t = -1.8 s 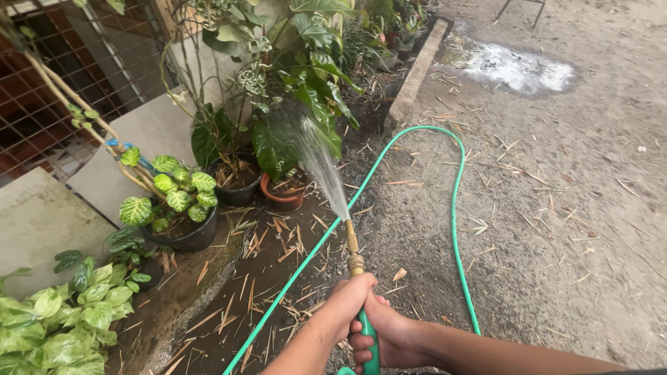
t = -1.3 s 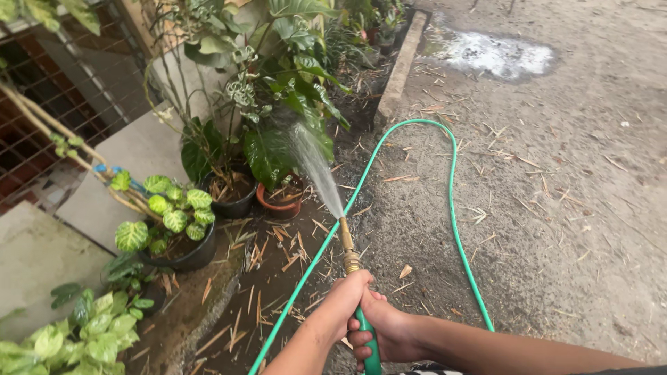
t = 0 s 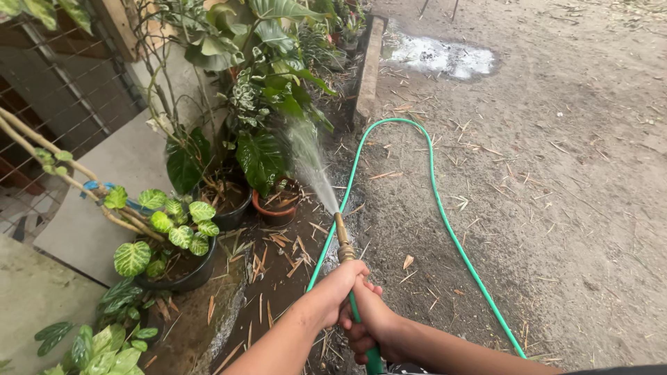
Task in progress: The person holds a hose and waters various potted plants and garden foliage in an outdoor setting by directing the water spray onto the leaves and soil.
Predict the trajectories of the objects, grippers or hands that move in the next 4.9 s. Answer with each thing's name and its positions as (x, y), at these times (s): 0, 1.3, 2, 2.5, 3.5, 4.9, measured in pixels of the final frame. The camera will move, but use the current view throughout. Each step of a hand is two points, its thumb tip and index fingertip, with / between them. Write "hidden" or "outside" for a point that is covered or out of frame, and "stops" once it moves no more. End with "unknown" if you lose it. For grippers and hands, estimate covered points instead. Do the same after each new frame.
green garden hose with brass nozzle: (346, 253) (336, 280) (341, 253) (331, 232) (355, 244) (335, 205)
left hand: (364, 268)/(367, 283) (355, 293)/(358, 310) (346, 267)/(353, 287) (304, 256)/(339, 283) (330, 193)/(348, 233) (345, 244)/(358, 272)
right hand: (356, 273)/(352, 323) (348, 299)/(348, 360) (344, 266)/(335, 305) (330, 238)/(322, 267) (323, 158)/(335, 176) (326, 207)/(333, 228)

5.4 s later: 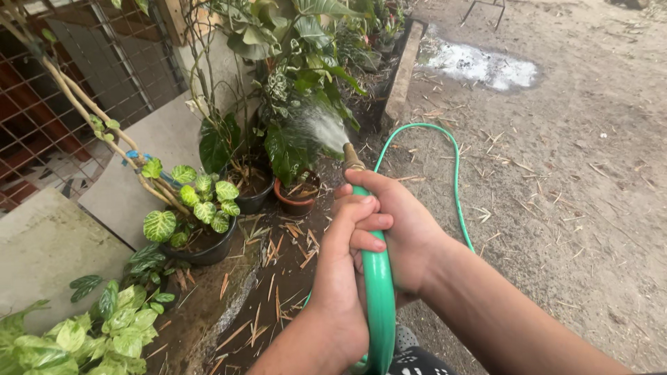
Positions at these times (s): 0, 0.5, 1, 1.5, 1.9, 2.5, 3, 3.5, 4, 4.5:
green garden hose with brass nozzle: (354, 168) (346, 169) (352, 179) (348, 182) (346, 181) (350, 185) (348, 187) stops
left hand: (360, 205)/(366, 235) (314, 162)/(380, 173) (343, 175)/(364, 197) (341, 179)/(352, 209) (341, 177)/(362, 201) (329, 184)/(359, 185) (336, 181)/(362, 186) stops
right hand: (348, 173)/(352, 190) (344, 171)/(336, 193) (350, 187)/(343, 206) (350, 189)/(346, 208) (347, 189)/(344, 207) (352, 186)/(349, 200) (349, 190)/(346, 210) (351, 195)/(347, 217) stops

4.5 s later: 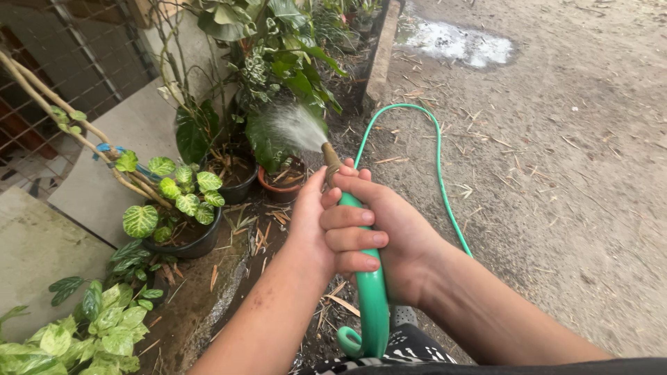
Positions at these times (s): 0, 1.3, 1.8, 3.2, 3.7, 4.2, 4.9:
green garden hose with brass nozzle: (336, 172) (363, 194) (372, 196) (416, 180) (509, 121) (540, 95) (516, 37)
left hand: (320, 167)/(351, 170) (379, 196)/(383, 221) (387, 199)/(395, 226) (429, 184)/(445, 214) (523, 122)/(529, 150) (552, 95)/(558, 120) (525, 38)/(518, 62)
right hand: (339, 175)/(339, 197) (372, 204)/(370, 233) (380, 208)/(377, 234) (425, 190)/(413, 219) (516, 133)/(514, 153) (547, 105)/(552, 119) (521, 43)/(522, 48)

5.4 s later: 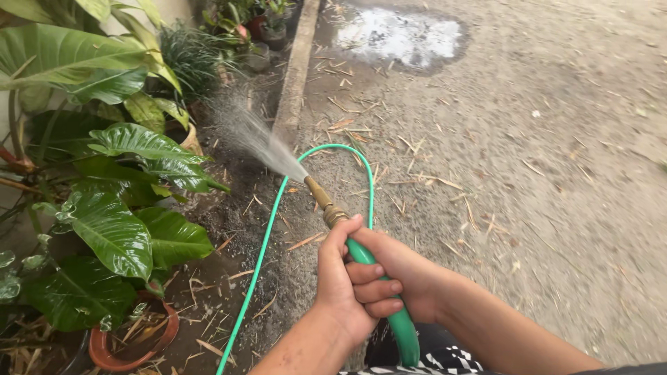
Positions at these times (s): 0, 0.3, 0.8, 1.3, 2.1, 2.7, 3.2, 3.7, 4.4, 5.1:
green garden hose with brass nozzle: (335, 216) (366, 135) (413, 62) (383, 15) (342, 2) (337, 2) (329, 6) stops
left hand: (351, 216)/(367, 243) (382, 133)/(396, 154) (427, 62)/(423, 98) (394, 14)/(397, 46) outside/(349, 29) (344, 1)/(342, 32) (332, 4)/(335, 39) stops
right hand: (348, 233)/(355, 259) (378, 148)/(382, 161) (426, 69)/(429, 82) (391, 19)/(397, 39) (350, 8)/(345, 20) (344, 5)/(340, 17) (334, 9)/(331, 22) stops

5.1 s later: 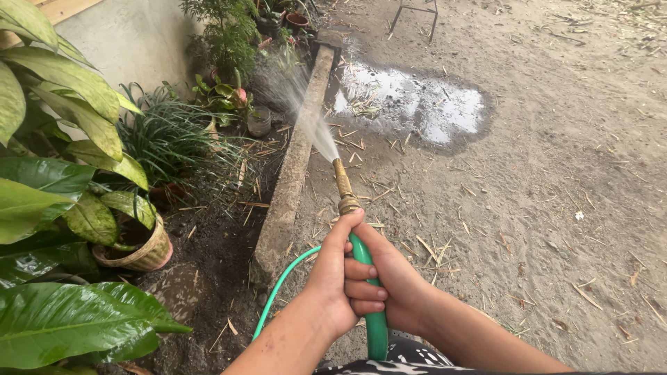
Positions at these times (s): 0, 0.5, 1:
left hand: (354, 211)/(350, 244) (354, 212)/(351, 245) (360, 208)/(383, 244)

